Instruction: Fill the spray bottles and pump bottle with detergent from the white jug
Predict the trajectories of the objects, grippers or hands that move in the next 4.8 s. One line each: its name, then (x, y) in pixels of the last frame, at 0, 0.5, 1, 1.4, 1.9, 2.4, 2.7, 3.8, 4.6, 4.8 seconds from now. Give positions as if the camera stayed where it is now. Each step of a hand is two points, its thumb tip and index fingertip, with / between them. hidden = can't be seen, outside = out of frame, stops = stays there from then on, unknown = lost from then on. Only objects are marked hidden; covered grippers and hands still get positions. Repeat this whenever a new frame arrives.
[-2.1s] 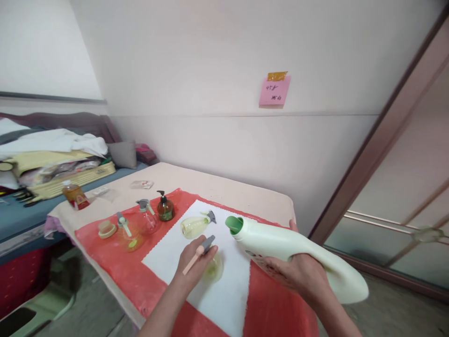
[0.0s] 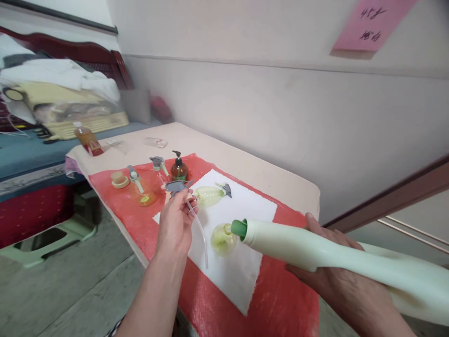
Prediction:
right hand: (291, 253)/(308, 216) (288, 253)/(305, 217) (289, 251)/(302, 217) (290, 249)/(299, 218) (291, 247)/(299, 217) (293, 248)/(302, 217) (294, 248)/(300, 221) stops

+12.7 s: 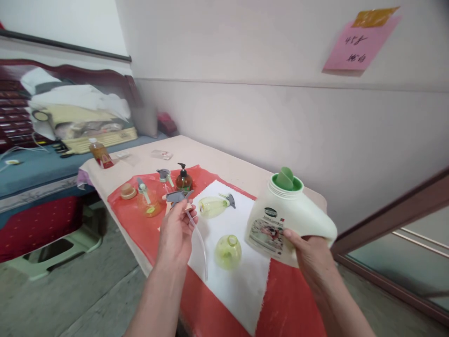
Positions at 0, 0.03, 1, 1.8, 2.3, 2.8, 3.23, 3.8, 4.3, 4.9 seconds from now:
white detergent jug: (286, 220) (282, 217) (255, 215) stops
round yellow spray bottle: (228, 252) (228, 252) hidden (234, 261) (262, 259) (263, 259) (278, 295) (258, 275) (257, 271) (244, 266)
grey spray head with peach trigger: (177, 198) (177, 197) (186, 199) (202, 201) (216, 209) (218, 210) (224, 212) (210, 211) (211, 207) (216, 211)
left hand: (187, 201)/(188, 201) (187, 201)/(188, 201) (197, 199)/(198, 197) (217, 207)/(218, 205) (238, 216)/(239, 213) (240, 220)/(241, 217) (241, 221)/(246, 222) (233, 218)/(232, 219) (231, 215)/(233, 217) (248, 225)/(243, 224)

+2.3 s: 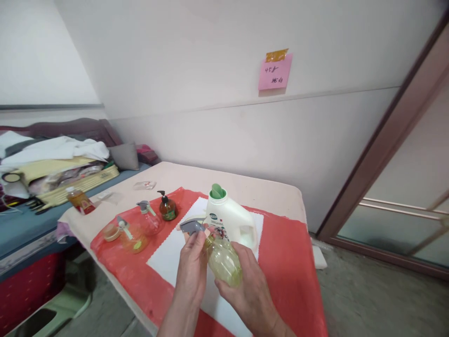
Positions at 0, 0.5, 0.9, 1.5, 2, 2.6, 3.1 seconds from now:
round yellow spray bottle: (224, 261) (225, 261) (228, 286) (222, 276) (221, 273) (215, 273) (215, 285)
left hand: (203, 229)/(208, 226) (205, 232)/(209, 230) (205, 233)/(213, 232) (199, 232)/(202, 233) (196, 230)/(202, 231) (209, 235)/(210, 235) (207, 239)/(210, 240)
right hand: (225, 279)/(229, 244) (224, 277)/(229, 242) (239, 258)/(217, 260) (237, 256)/(223, 254) (233, 260)/(210, 265) (214, 299)/(222, 250) unknown

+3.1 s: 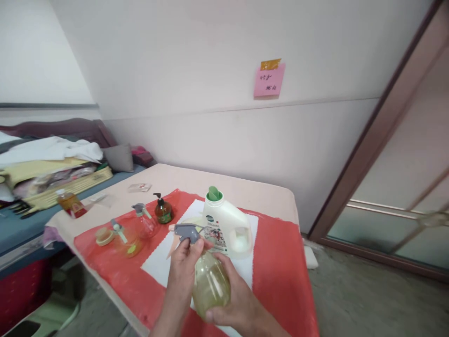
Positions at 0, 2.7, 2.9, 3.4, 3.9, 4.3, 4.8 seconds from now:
round yellow spray bottle: (211, 286) (267, 221) stops
grey spray head with peach trigger: (187, 233) (269, 202) stops
ribbed yellow-green spray bottle: hidden (183, 227) (174, 224) (207, 281) (187, 290) (212, 288) (193, 280)
grey spray head with pale green trigger: hidden (179, 203) (152, 196) (184, 237) (170, 235) (108, 248) (117, 244)
left hand: (204, 241)/(207, 242) (186, 238)/(175, 228) (189, 230)/(167, 216) (194, 245)/(203, 233) (180, 235)/(192, 242) (117, 236)/(128, 238) (123, 231)/(133, 236)

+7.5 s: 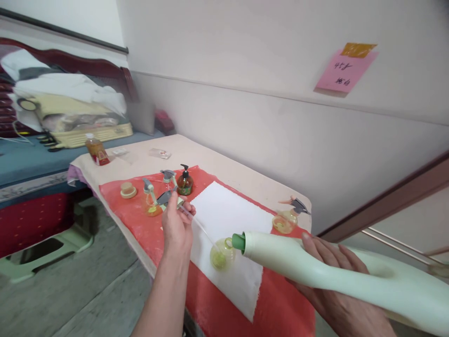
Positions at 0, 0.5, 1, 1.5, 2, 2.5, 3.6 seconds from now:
right hand: (293, 264)/(303, 239) (294, 264)/(303, 239) (296, 264)/(302, 242) (296, 265)/(302, 240) (299, 266)/(300, 244) (314, 267)/(300, 247) (318, 267)/(301, 246)

